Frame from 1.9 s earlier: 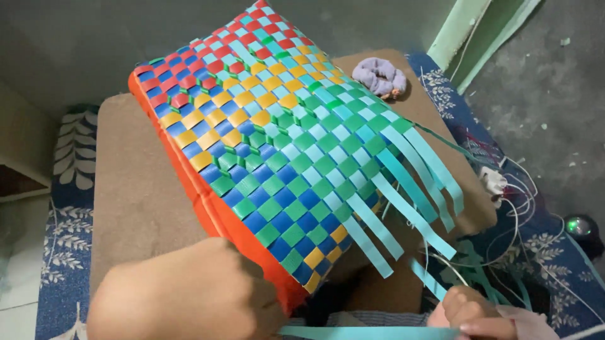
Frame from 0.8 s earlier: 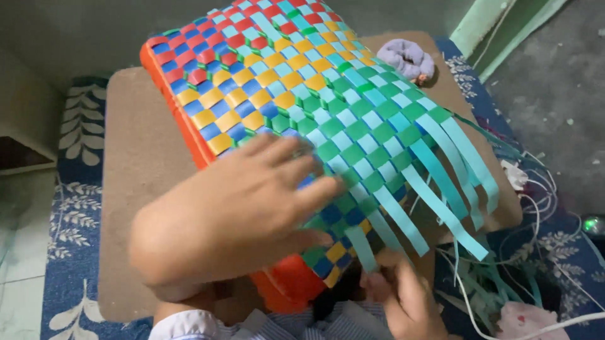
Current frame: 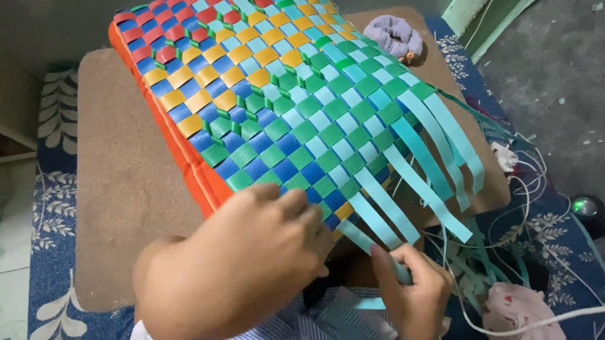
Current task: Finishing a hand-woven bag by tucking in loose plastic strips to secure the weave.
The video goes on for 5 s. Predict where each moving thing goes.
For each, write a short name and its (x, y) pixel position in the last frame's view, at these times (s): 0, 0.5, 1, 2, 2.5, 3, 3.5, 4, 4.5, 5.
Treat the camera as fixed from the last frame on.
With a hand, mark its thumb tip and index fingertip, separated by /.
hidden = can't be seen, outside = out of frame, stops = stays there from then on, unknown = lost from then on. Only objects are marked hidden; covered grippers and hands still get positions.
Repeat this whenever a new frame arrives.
loose light blue plastic strip: (376, 249) (345, 287) (356, 270) (377, 235) (378, 240) (372, 238) (375, 243) (364, 240) (364, 247) (367, 241)
left hand: (254, 259)/(303, 227) (311, 266)/(306, 257) (298, 252)/(290, 253) (256, 189)/(245, 158) (263, 185)/(244, 163) (261, 184)/(240, 163) (264, 184)/(244, 167) (266, 186)/(251, 162) (267, 185)/(251, 160) (285, 201)/(263, 171)
right hand: (376, 250)/(388, 277) (354, 292)/(363, 300) (331, 259)/(328, 237) (356, 211)/(367, 232) (364, 212)/(366, 230) (354, 211)/(356, 226) (359, 214)/(363, 226) (347, 213)/(359, 206) (347, 213)/(355, 212) (347, 213)/(355, 209)

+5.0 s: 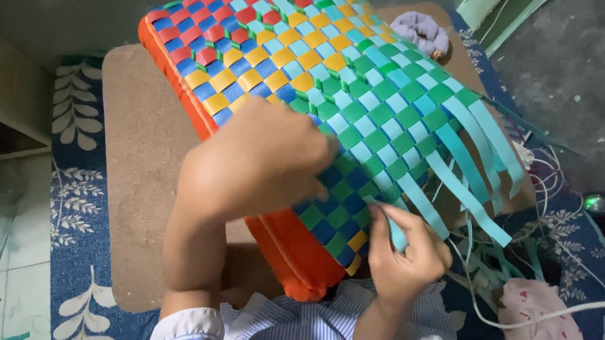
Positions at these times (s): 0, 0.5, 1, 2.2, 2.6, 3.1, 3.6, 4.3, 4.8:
loose light blue plastic strip: (398, 237) (363, 309) (367, 315) (460, 277) (462, 279) (404, 213) (383, 153) (370, 124) (333, 109)
left hand: (322, 196)/(301, 166) (410, 222)/(412, 205) (439, 271)/(427, 253) (481, 241)/(459, 238) (488, 243)/(456, 233) (399, 93)/(394, 102) outside outside (384, 199)/(406, 196)
right hand: (378, 209)/(387, 206) (416, 217)/(428, 203) (468, 262)/(480, 280) (480, 237)/(486, 247) (471, 238)/(485, 262) (408, 291)/(386, 235) (438, 297)/(431, 281) (428, 272)/(414, 247) (404, 246)/(401, 202)

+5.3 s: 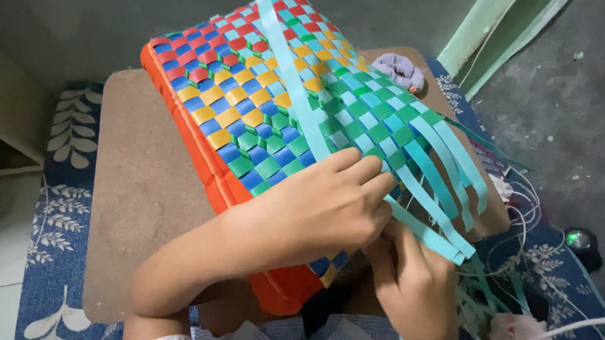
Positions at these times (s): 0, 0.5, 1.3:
loose light blue plastic strip: (310, 127) (250, 150) (224, 224)
left hand: (360, 218)/(363, 208) (341, 260)/(336, 248) (328, 271)/(321, 268)
right hand: (378, 248)/(380, 224) (354, 263)/(352, 268) (346, 256)/(359, 256)

